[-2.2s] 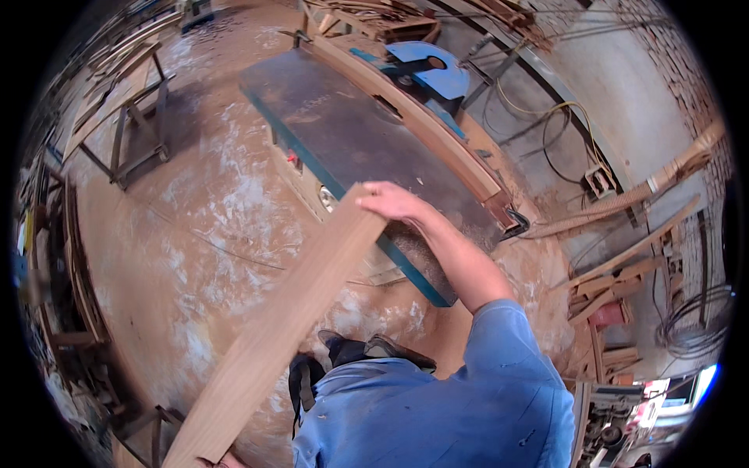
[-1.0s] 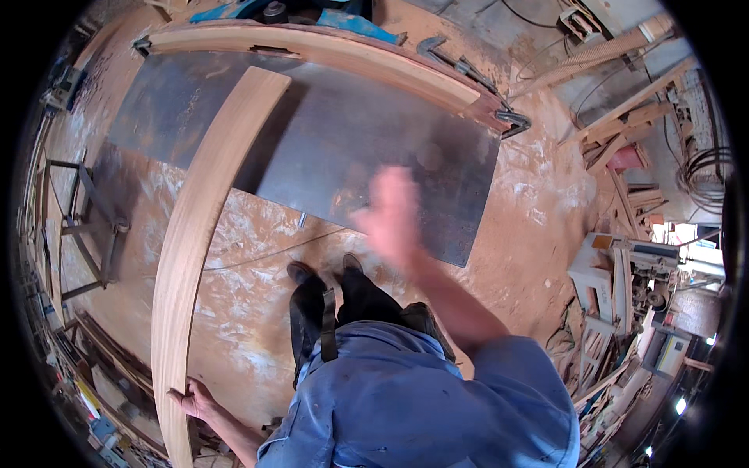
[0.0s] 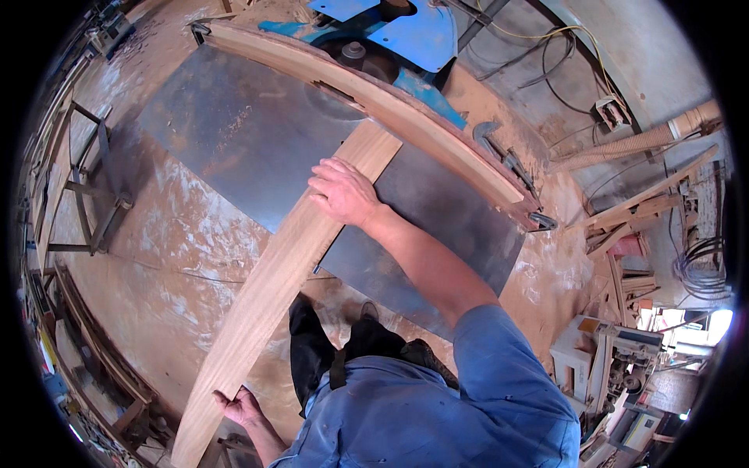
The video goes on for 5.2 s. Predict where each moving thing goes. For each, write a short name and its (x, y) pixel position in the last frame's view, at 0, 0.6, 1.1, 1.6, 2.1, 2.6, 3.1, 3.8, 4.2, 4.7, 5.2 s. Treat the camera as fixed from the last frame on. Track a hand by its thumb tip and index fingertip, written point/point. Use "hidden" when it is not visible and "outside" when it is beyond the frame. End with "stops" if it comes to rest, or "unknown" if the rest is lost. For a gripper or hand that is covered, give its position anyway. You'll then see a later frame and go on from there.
long light wooden plank: (263, 292) (276, 285) (275, 274) (269, 271) (263, 267) (257, 261) (249, 256) (243, 252) (237, 247) (182, 254) (105, 393)
left hand: (209, 391)/(208, 379) (214, 403)/(215, 392) (207, 401)/(208, 390) (203, 402)/(204, 388) (199, 399)/(201, 385) (192, 394)/(195, 380) (188, 390)/(190, 377) (182, 384)/(184, 372) (178, 380)/(180, 369) (130, 372)/(130, 361) unknown
right hand: (316, 194)/(316, 178) (330, 175)/(331, 165) (319, 167)/(321, 158) (313, 164)/(314, 155) (306, 159)/(307, 150) (297, 155)/(299, 147) (290, 150)/(292, 143) (281, 144)/(283, 135) (274, 141)/(278, 134) (232, 150)/(237, 133) (169, 332)/(173, 305)

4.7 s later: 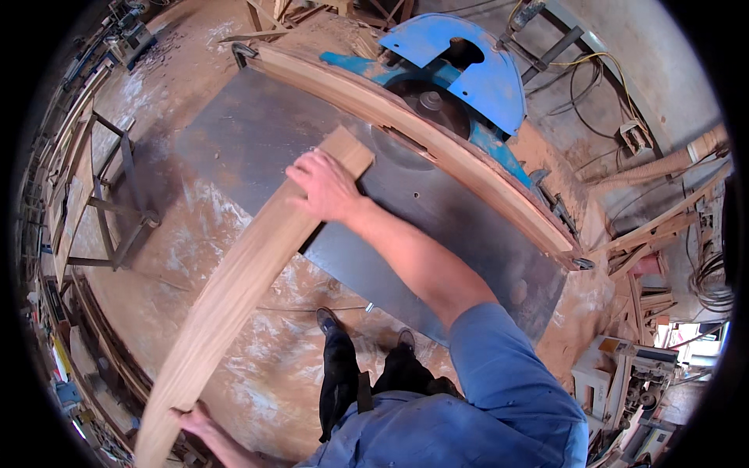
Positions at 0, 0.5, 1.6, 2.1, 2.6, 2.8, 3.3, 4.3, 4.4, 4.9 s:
long light wooden plank: (227, 300) (141, 432) (340, 322) (348, 307) (343, 300) (339, 298) (333, 294) (316, 283) (314, 283) (308, 280)
left hand: (166, 410)/(165, 398) (76, 408)/(78, 406) (278, 386)/(274, 396) (283, 379)/(277, 390) (275, 375)/(270, 390) (271, 373)/(267, 389) (263, 370)/(260, 386) (250, 361)/(247, 380) (248, 360)/(246, 379) (244, 355)/(241, 374)
right hand: (286, 197)/(289, 178) (241, 396)/(242, 369) (376, 238)/(375, 225) (382, 220)/(383, 212) (375, 216)/(378, 210) (371, 214)/(374, 208) (364, 209)/(366, 203) (348, 200)/(350, 194) (346, 199)/(349, 193) (339, 194)/(342, 188)

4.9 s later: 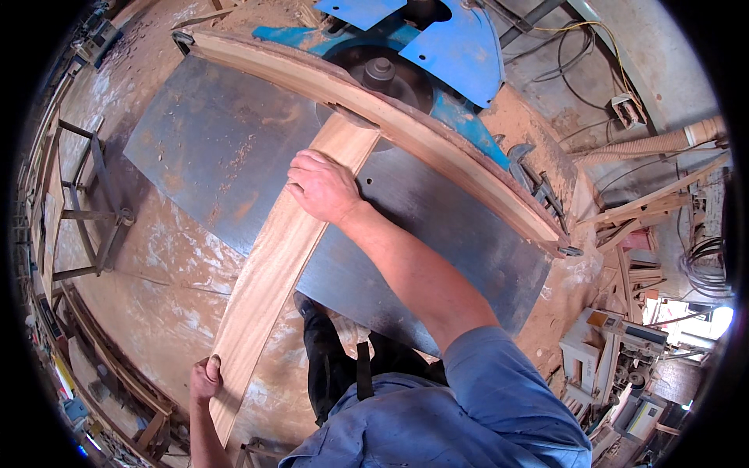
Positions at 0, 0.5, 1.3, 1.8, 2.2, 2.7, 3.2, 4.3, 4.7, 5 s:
long light wooden plank: (268, 278) (259, 274) (196, 279) (192, 331) (209, 383) (177, 394) (93, 344) (27, 280) (32, 249) (37, 256)
left hand: (216, 356)/(217, 373) (209, 351)/(212, 369) (185, 344)/(184, 357) (220, 401)/(213, 397) (265, 413)/(258, 415) (273, 421)/(266, 421) (186, 419)/(189, 421) (85, 349)/(89, 352) (190, 407)/(199, 407) (211, 399)/(221, 398)
right hand: (291, 186)/(294, 178) (283, 182)/(287, 172) (247, 171)/(251, 148) (230, 208)/(228, 182) (179, 309)/(152, 287) (123, 388)/(91, 356) (139, 366)/(125, 343) (67, 263)/(76, 256) (61, 229)/(70, 222) (62, 223)/(67, 213)

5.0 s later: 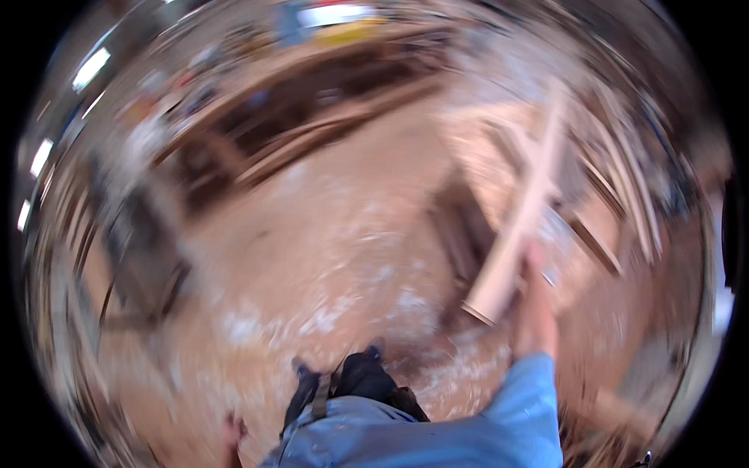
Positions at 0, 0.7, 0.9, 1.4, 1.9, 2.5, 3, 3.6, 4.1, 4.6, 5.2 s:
long light wooden plank: hidden (80, 323) (80, 323) (80, 323) (80, 326) (115, 395) (203, 460) outside outside outside outside
left hand: (241, 416)/(239, 410) (216, 416)/(217, 413) (192, 425)/(196, 423) (141, 416)/(145, 414) (117, 385)/(121, 383) (97, 345)/(105, 344) (122, 380)/(128, 377) (202, 460)/(212, 457) (216, 445)/(224, 444) (218, 435)/(226, 435) (220, 430)/(228, 430)
right hand: (528, 232)/(531, 238) (332, 306)/(333, 309) (225, 345)/(232, 345) (149, 382)/(152, 378) (118, 378)/(126, 377) outside outside outside outside outside outside

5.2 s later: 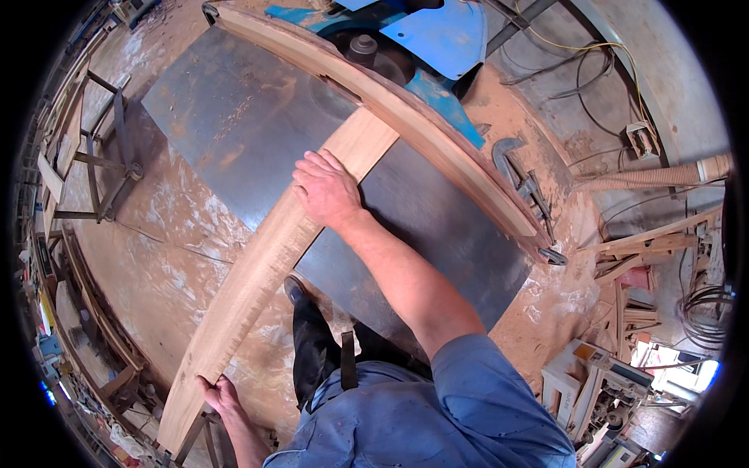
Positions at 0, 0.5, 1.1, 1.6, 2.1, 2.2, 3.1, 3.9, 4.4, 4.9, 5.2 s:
long light wooden plank: (255, 278) (249, 275) (240, 268) (232, 262) (228, 253) (227, 252) (157, 272) (175, 231) (268, 265) (269, 268) (277, 262)
left hand: (195, 375)/(196, 366) (187, 371)/(189, 362) (181, 367)/(182, 358) (175, 362)/(178, 353) (169, 356)/(172, 346) (169, 355)/(171, 346) (108, 354)/(101, 352) (169, 383)/(170, 384) (212, 354)/(210, 363) (212, 336)/(208, 348) (210, 335)/(208, 347)

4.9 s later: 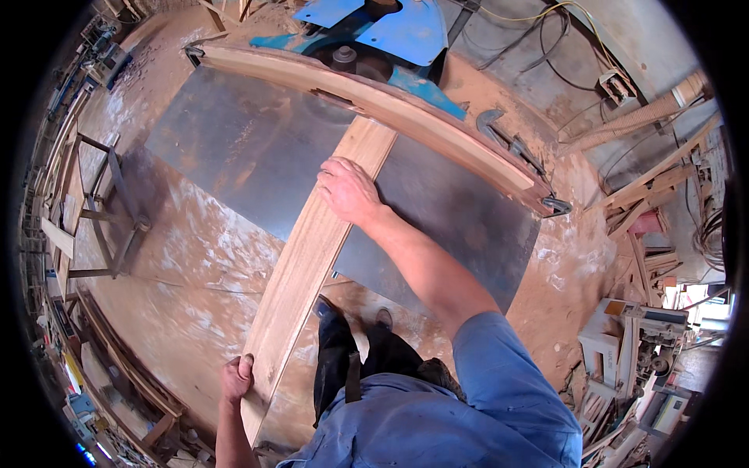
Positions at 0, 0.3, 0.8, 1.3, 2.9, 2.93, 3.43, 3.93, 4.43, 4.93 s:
long light wooden plank: (296, 278) (302, 268) (299, 262) (288, 258) (263, 242) (262, 242) (250, 238) (194, 260) (184, 283) (193, 300)
left hand: (250, 355)/(248, 369) (247, 354)/(247, 369) (243, 351)/(242, 368) (234, 346)/(233, 364) (211, 329)/(213, 350) (211, 329)/(212, 349) (201, 320)/(203, 341) (169, 344)/(176, 361) (212, 393)/(225, 402) (224, 395)/(238, 405)
right hand: (324, 190)/(323, 178) (322, 183)/(322, 172) (319, 178)/(319, 170) (307, 174)/(308, 165) (278, 163)/(281, 153) (278, 163)/(281, 153) (265, 156)/(269, 149) (239, 273)/(246, 280) (280, 197)/(279, 205) (282, 194)/(285, 201)

